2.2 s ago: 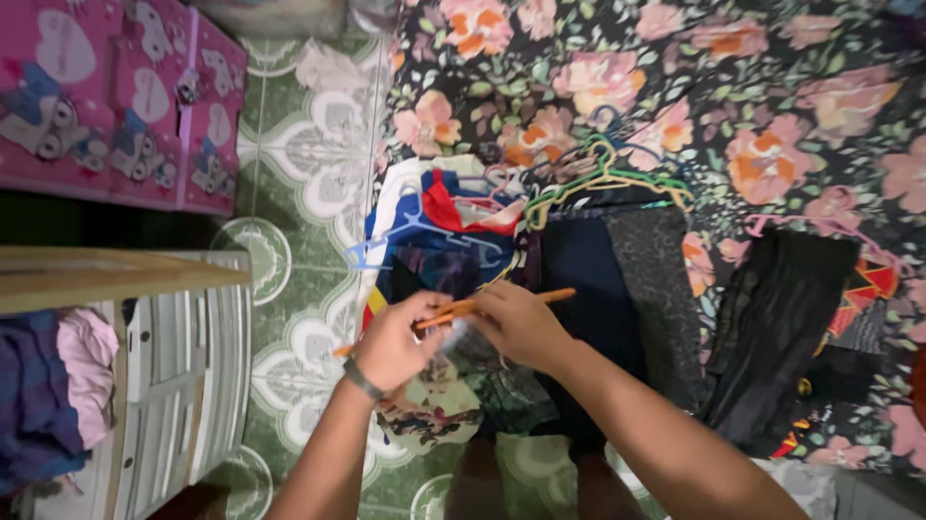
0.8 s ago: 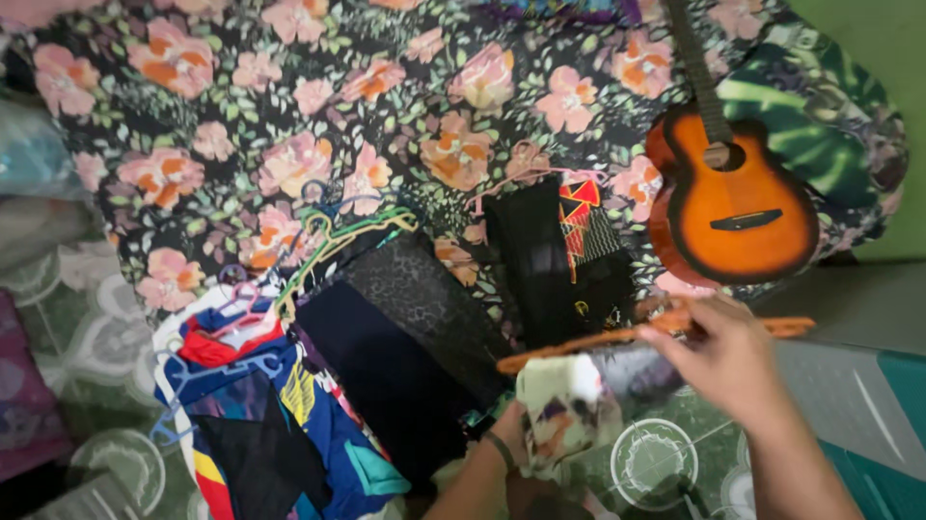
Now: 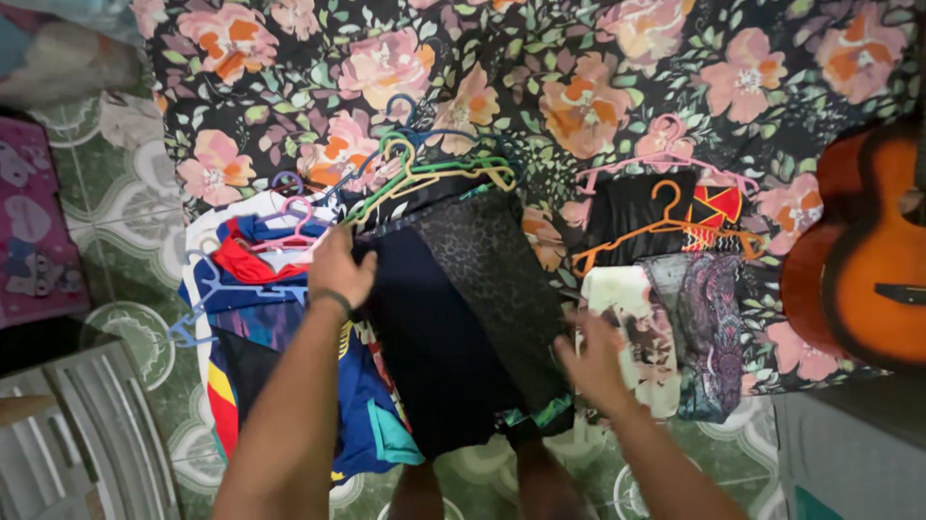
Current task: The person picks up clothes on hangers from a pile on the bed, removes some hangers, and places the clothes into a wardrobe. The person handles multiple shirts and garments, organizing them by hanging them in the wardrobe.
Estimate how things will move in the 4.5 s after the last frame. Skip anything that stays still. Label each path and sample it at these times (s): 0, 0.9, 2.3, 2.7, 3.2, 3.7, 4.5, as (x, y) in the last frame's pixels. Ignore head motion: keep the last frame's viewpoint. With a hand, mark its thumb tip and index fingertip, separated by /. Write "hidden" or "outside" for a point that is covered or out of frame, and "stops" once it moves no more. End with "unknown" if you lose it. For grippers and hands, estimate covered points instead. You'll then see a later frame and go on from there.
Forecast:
navy and dark grey shorts on yellow hanger: (456, 318) (460, 323) outside (696, 377) (684, 323) stops
black, green and purple shorts on green hanger: (427, 195) (427, 195) (427, 195) (427, 195) (427, 195) (427, 195) (454, 300)
left hand: (373, 253)/(344, 224) (379, 273)/(363, 282) (698, 512)/outside (544, 296)/(558, 294) (501, 290)/(524, 294) (415, 264)/(425, 260) (382, 235)/(364, 235)
right hand: (560, 342)/(572, 318) (510, 297)/(535, 245) outside (785, 326)/(792, 312) (688, 334)/(706, 307) (599, 322)/(603, 295) (511, 326)/(511, 304)

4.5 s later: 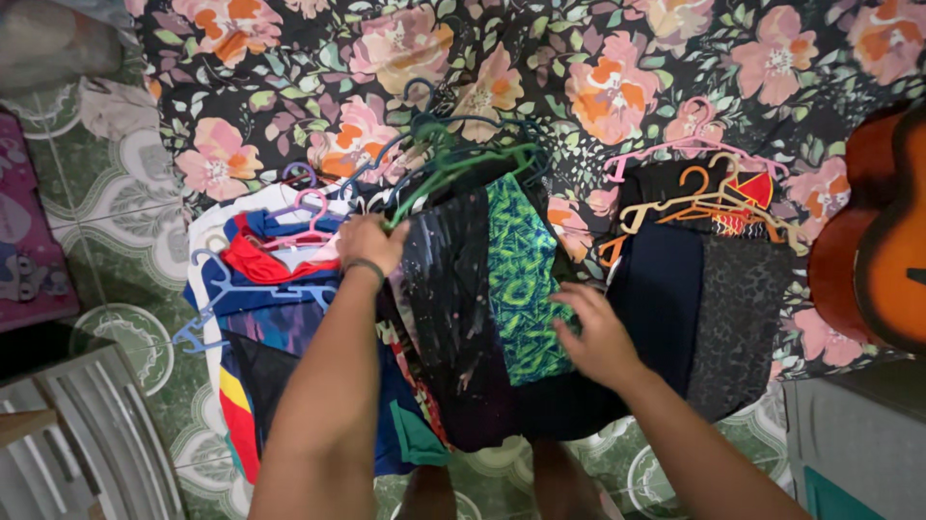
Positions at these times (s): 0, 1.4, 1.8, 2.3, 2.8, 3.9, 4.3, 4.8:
black, green and purple shorts on green hanger: (480, 296) outside outside outside (722, 362) (680, 303) stops
camouflage shorts on dark blue hanger: hidden (474, 274) (474, 274) (474, 274) (474, 274) (474, 274) (477, 272) (495, 304)
left hand: (407, 229)/(386, 229) (446, 454)/(407, 411) (497, 491)/(470, 436) outside (561, 434)/(544, 407) (417, 238)/(404, 221) (417, 204)/(414, 203) (446, 356)/(442, 344)
right hand: (555, 324)/(555, 300) outside outside outside (809, 282)/(815, 277) (575, 373)/(578, 348) (565, 362)/(568, 338) (530, 340)/(528, 313)

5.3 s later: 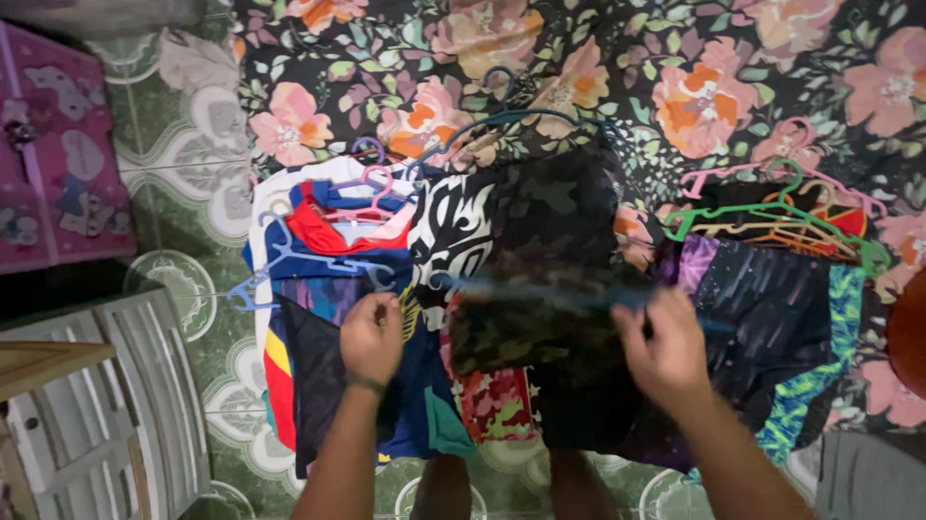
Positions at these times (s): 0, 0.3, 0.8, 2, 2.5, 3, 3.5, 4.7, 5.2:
camouflage shorts on dark blue hanger: (543, 321) (537, 287) (548, 270) stops
black and purple garment on light blue hanger: (315, 354) (315, 354) (343, 351) (295, 397) (311, 449) (566, 455) outside (747, 362) (747, 362)
left hand: (395, 298)/(391, 298) (374, 295)/(368, 285) (322, 286)/(306, 248) (193, 417)/(198, 403) (284, 427)/(242, 412) (505, 485)/(500, 462) outside (412, 357)/(406, 350) (324, 276)/(304, 253)
right hand: (619, 311)/(635, 317) (608, 216)/(607, 211) (552, 255)/(567, 214) (295, 348)/(303, 341) (328, 476)/(328, 458) outside outside (629, 346)/(642, 306) (452, 342)/(422, 308)

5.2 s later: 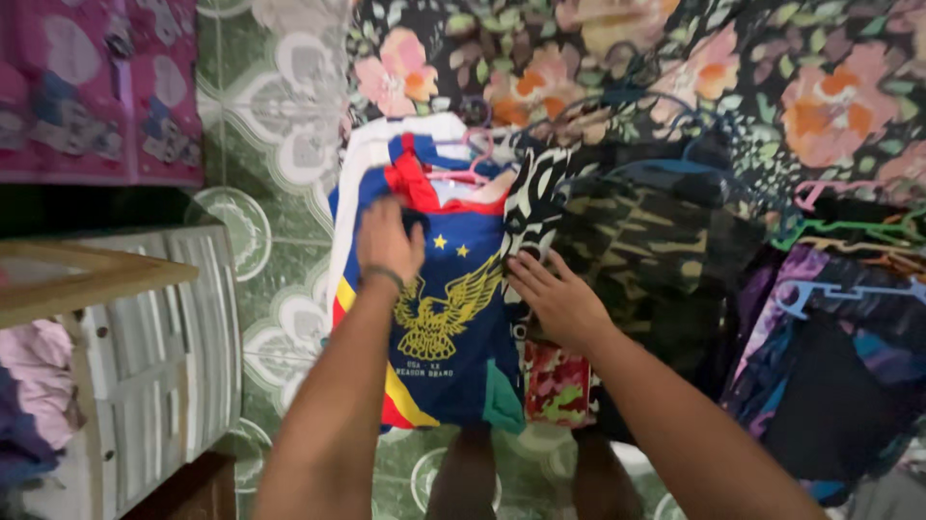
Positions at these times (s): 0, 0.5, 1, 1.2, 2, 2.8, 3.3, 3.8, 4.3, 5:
blue and red eagle hoodie on pink hanger: (434, 311) (434, 301) (417, 311) (408, 320) (362, 359) (581, 370) (580, 362) (581, 284) (583, 267) (640, 275)
cream hoodie with stars on purple hanger: (362, 181) (362, 181) (362, 181) (362, 181) (362, 181) (362, 181) (362, 181) (362, 181) (426, 262) (410, 292)
left hand: (416, 229)/(400, 203) (392, 212)/(385, 190) (326, 245)/(320, 231) (302, 286)/(294, 273) (242, 297)/(223, 282) (267, 478)/(209, 481) (433, 466)/(435, 430) (433, 256)/(426, 243) (431, 180)/(425, 151) (406, 201)/(398, 184)
right hand: (537, 315)/(510, 276) (572, 286)/(573, 272) (574, 294)/(585, 269) (519, 275)/(550, 214) (427, 352)/(421, 303) outside outside/(718, 518) (714, 352)/(739, 350) (698, 316)/(711, 309) (815, 354)/(819, 349)

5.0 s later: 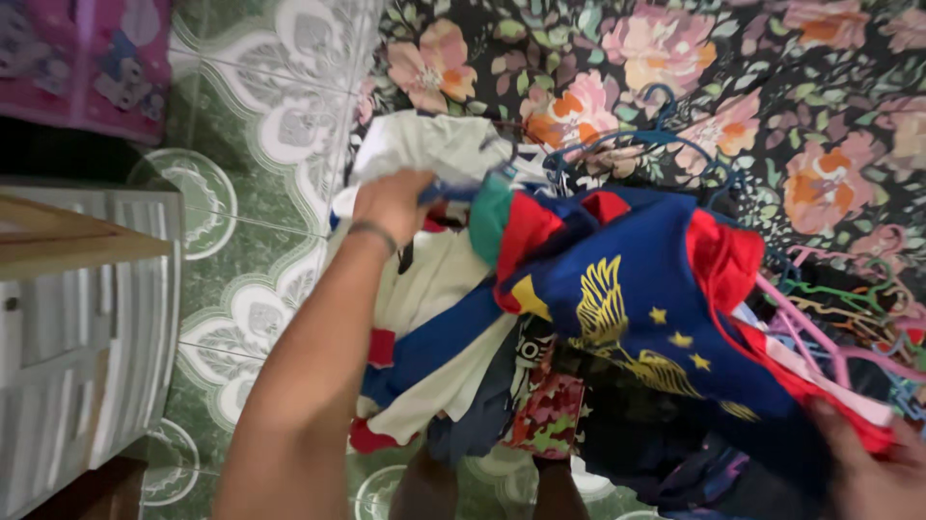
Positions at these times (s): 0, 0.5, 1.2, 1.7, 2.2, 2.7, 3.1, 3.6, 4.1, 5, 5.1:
blue and red eagle hoodie on pink hanger: (644, 311) (875, 370) hidden hidden hidden hidden hidden hidden hidden hidden hidden
cream hoodie with stars on purple hanger: (434, 303) outside hidden hidden hidden hidden hidden hidden hidden hidden hidden
left hand: (437, 203)/(429, 183) (344, 365)/(298, 354) unknown
right hand: (827, 410)/(824, 404) outside unknown

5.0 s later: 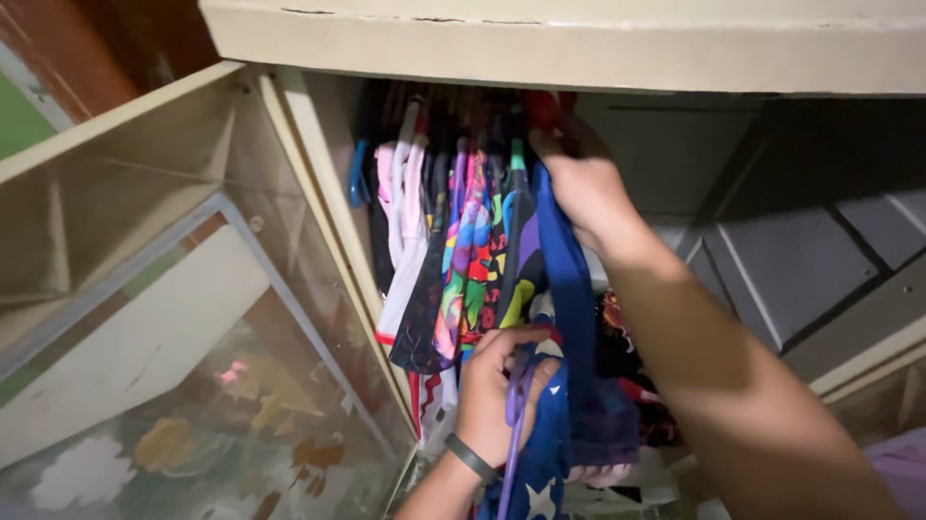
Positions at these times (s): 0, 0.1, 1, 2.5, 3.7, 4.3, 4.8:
blue and red eagle hoodie on pink hanger: (572, 274) (571, 284) (606, 281) (606, 281) (556, 235) (540, 246) (525, 225)
cream hoodie with stars on purple hanger: (538, 441) (538, 451) outside (622, 491) (742, 486) (647, 399) (569, 353)
left hand: (554, 363)/(543, 337) (554, 370)/(544, 343) (534, 459)/(527, 426) (644, 422)/(639, 389) (616, 275)/(584, 229) (521, 238)/(514, 221) (541, 291)/(536, 266)
right hand: (539, 134)/(538, 114) (548, 150)/(546, 132) (530, 275)/(550, 228) outside/(617, 480) outside (645, 305)/(633, 308) (597, 242)/(583, 239)

